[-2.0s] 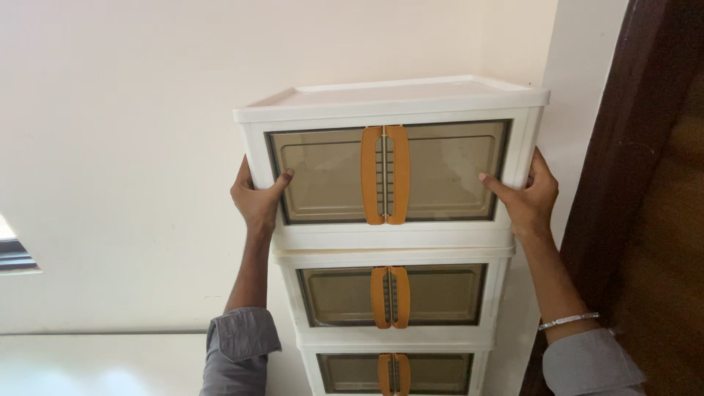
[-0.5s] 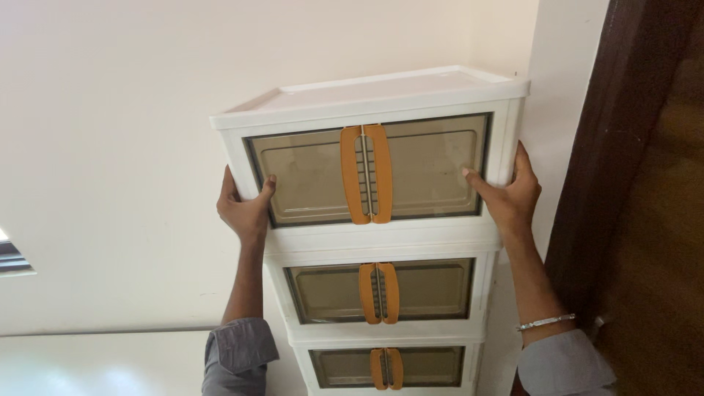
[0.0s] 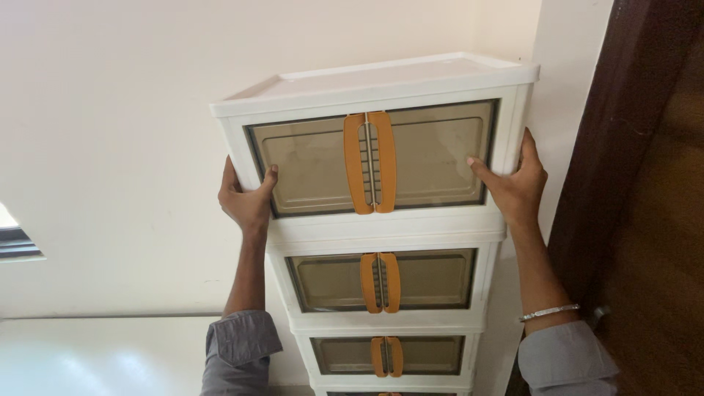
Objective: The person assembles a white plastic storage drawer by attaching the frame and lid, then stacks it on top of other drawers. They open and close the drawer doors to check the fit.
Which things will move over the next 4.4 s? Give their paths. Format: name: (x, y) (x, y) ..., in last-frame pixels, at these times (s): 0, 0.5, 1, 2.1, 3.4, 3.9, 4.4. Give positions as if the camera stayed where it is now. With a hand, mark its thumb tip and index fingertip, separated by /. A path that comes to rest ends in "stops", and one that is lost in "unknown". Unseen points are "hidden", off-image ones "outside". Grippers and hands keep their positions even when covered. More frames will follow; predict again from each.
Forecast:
white plastic storage box: (372, 152) (371, 149) (385, 172) stops
tinted door with orange handle: (334, 284) (334, 284) (334, 284) (344, 271) (303, 308) (279, 307) (288, 309)
tinted door with orange handle: (427, 279) (427, 279) (427, 279) (433, 270) (458, 306) (477, 307) (465, 305)
left hand: (274, 166)/(244, 149) (273, 194)/(239, 186) (297, 267)/(274, 256) (382, 298)/(369, 281) (307, 362)/(313, 352) (262, 359)/(270, 346) (279, 361)/(286, 350)
right hand: (470, 161)/(505, 127) (465, 180)/(515, 153) (467, 266)/(490, 251) (395, 301)/(408, 282) (464, 371)/(460, 359) (496, 373)/(488, 362) (476, 375)/(472, 358)

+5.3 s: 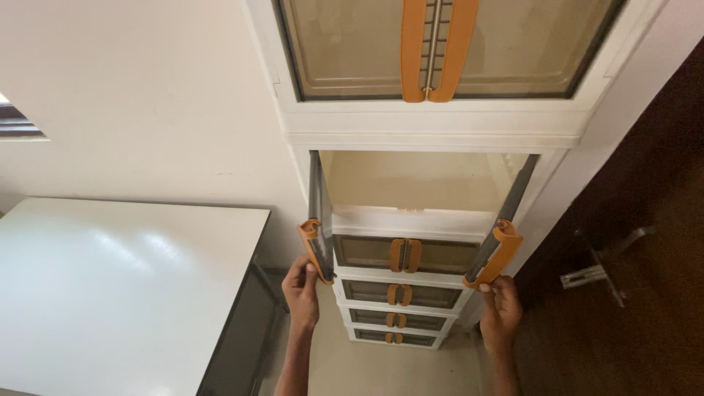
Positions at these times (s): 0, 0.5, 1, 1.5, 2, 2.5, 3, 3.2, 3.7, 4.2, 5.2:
tinted door with orange handle: (318, 218) (361, 196) (364, 183) stops
tinted door with orange handle: (505, 222) (498, 220) (494, 218) (494, 218) (490, 216) (480, 207) (474, 192) stops
left hand: (311, 264)/(319, 258) (395, 231)/(392, 226) (410, 215)/(403, 212) (408, 208)/(404, 204) (402, 206)/(398, 200) (397, 204)/(389, 198) stops
right hand: (484, 285)/(485, 282) (474, 282)/(475, 277) (469, 279)/(469, 274) (467, 278)/(467, 275) (463, 276)/(465, 271) (438, 259)/(444, 254) (417, 231)/(428, 236) (416, 224)/(425, 229) (416, 218)/(423, 220) (421, 214)/(430, 208) (429, 207)/(431, 199)

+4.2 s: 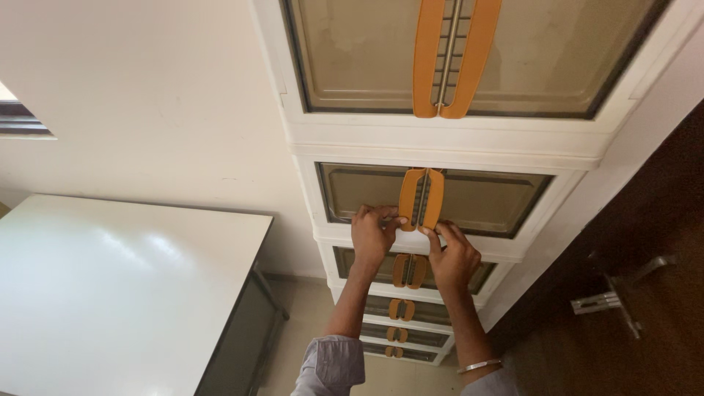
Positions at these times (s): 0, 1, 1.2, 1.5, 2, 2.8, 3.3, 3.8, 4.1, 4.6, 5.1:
left hand: (405, 218)/(398, 211) (401, 219)/(400, 212) (400, 219)/(401, 213) (400, 221)/(401, 215) (389, 224)/(385, 214) (401, 275)/(394, 260) (397, 288)/(390, 281) (395, 288)/(389, 280) (401, 283)/(394, 275) (398, 281)/(393, 276) (393, 295)/(389, 284)
right hand: (428, 230)/(437, 224) (436, 223)/(438, 215) (437, 223)/(438, 213) (436, 225)/(439, 215) (447, 235)/(454, 219) (415, 276)/(427, 260) (413, 273)/(418, 271) (409, 277)/(420, 271) (409, 278)/(417, 274) (419, 283)/(423, 281) (418, 296)/(428, 298)

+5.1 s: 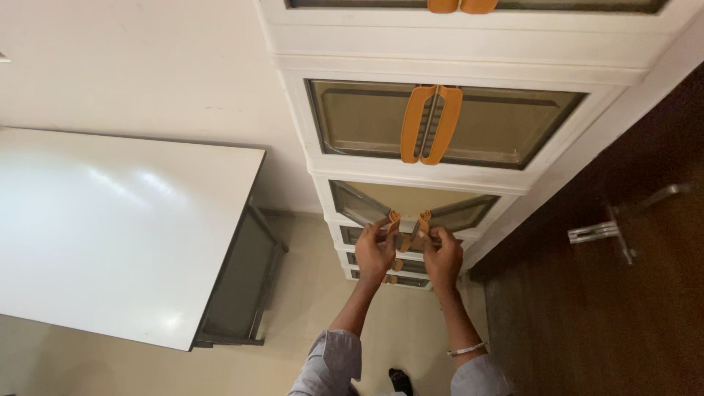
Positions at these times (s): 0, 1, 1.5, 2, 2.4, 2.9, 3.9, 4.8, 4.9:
left hand: (394, 233)/(389, 221) (405, 221)/(395, 212) (410, 207)/(401, 200) (409, 204)/(401, 200) (403, 207)/(395, 199) (392, 210)/(393, 198) (386, 205)/(392, 196) stops
right hand: (420, 233)/(431, 235) (429, 246)/(436, 247) (433, 248)/(438, 251) (434, 249)/(439, 251) (432, 249)/(438, 251) (432, 249)/(437, 251) (410, 209)/(416, 212) (421, 205)/(424, 203) (419, 204)/(421, 200)

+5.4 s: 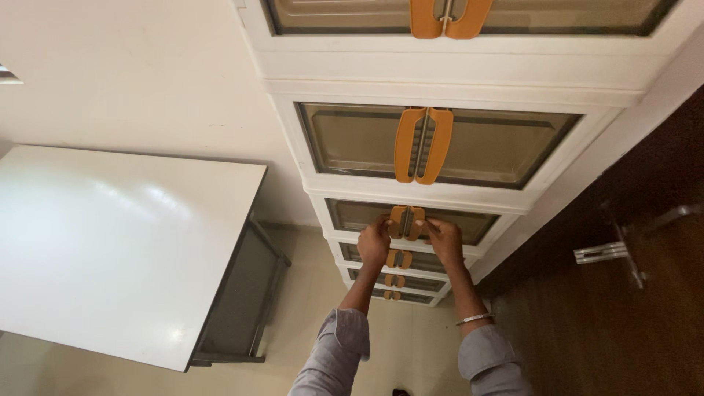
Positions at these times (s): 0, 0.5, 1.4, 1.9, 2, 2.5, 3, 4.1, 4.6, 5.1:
tinted door with orange handle: (352, 253) (352, 253) (352, 253) (352, 253) (352, 253) (363, 248) (362, 254) (369, 262) stops
tinted door with orange handle: (425, 262) (425, 262) (425, 262) (425, 262) (425, 262) (423, 260) (427, 266) (435, 281) stops
left hand: (389, 220)/(389, 217) (389, 226)/(374, 226) (375, 285)/(374, 283) (387, 273)/(380, 263) (391, 271)/(384, 258) (396, 277)/(393, 258) (391, 282)/(389, 274) (393, 274)/(391, 273) (397, 268)/(392, 269) (396, 267)/(393, 267)
right hand: (418, 222)/(421, 218) (426, 233)/(431, 231) (407, 283)/(413, 277) (407, 274)/(417, 264) (407, 273)/(418, 262) (406, 274)/(417, 259) (405, 285)/(412, 278) (415, 303)/(420, 299) stops

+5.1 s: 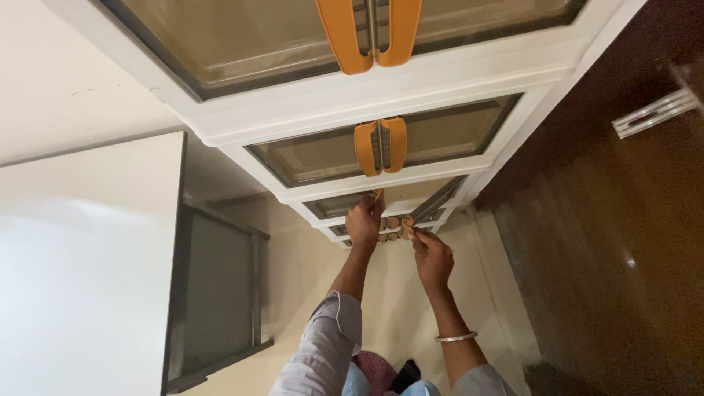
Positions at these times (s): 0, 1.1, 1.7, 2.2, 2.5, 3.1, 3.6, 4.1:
tinted door with orange handle: (435, 204) (425, 187) (418, 190) (423, 191) stops
tinted door with orange handle: (339, 230) (339, 230) (339, 230) (339, 230) (339, 230) (339, 230) (352, 257) (351, 289)
tinted door with orange handle: (389, 215) (389, 215) (389, 215) (389, 215) (389, 215) (389, 215) (417, 220) (422, 231)
left hand: (379, 202)/(376, 203) (370, 241)/(370, 241) (371, 248)/(369, 243) (367, 242)/(363, 232) (368, 245)/(366, 234) (379, 229)/(372, 217) (393, 218)/(386, 207) (396, 219)/(393, 220)
right hand: (412, 236)/(416, 229) (392, 206)/(398, 208) (393, 200)/(394, 194) (401, 196)/(402, 193) (401, 183)/(403, 182) (406, 209)/(411, 206) (403, 222)/(416, 200) (406, 228)/(418, 204)

